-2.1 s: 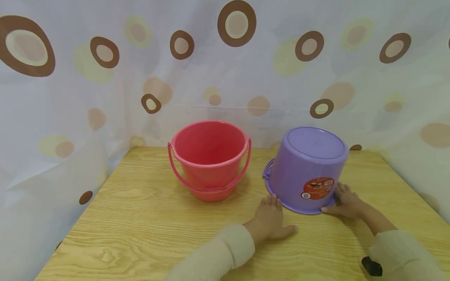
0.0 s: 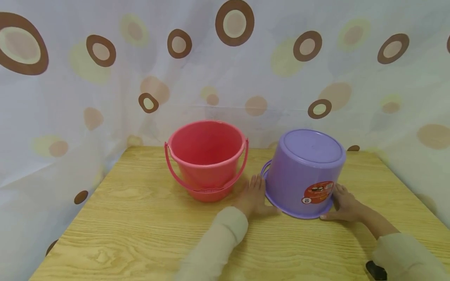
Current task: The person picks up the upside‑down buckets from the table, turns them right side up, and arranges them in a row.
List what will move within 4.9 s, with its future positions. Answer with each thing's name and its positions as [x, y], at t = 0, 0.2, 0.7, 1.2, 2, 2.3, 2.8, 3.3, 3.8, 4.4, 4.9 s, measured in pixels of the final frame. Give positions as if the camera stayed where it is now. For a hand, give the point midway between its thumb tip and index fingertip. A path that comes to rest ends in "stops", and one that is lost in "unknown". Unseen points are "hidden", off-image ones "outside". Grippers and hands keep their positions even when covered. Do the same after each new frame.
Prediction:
purple plastic bucket: [305, 173] [305, 173] [305, 174] [305, 173] [301, 171] [300, 170] [298, 169] [297, 168] [297, 167] [298, 166] [299, 165]
right hand: [325, 194] [325, 195] [324, 196] [321, 195] [321, 195] [324, 193] [325, 192] [326, 191] [329, 189] stops

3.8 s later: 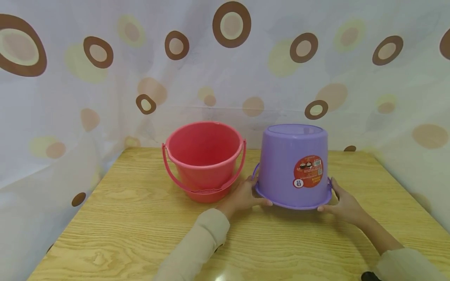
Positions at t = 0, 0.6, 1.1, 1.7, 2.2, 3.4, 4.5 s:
purple plastic bucket: [294, 168] [295, 166] [296, 165] [297, 164] [297, 161] [298, 153] [304, 161]
left hand: [269, 186] [269, 184] [270, 182] [270, 180] [268, 177] [265, 167] [268, 161]
right hand: [325, 190] [325, 187] [326, 186] [329, 187] [330, 184] [335, 176] [344, 170]

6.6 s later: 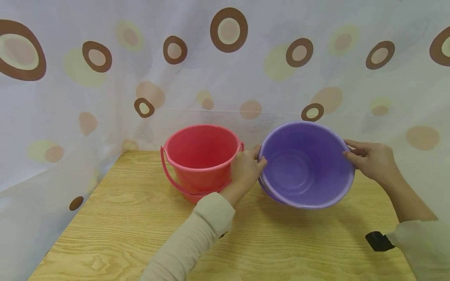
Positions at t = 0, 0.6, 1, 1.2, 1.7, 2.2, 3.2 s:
left hand: [267, 151] [268, 151] [276, 149] [281, 152] [281, 154] [278, 156] [276, 152]

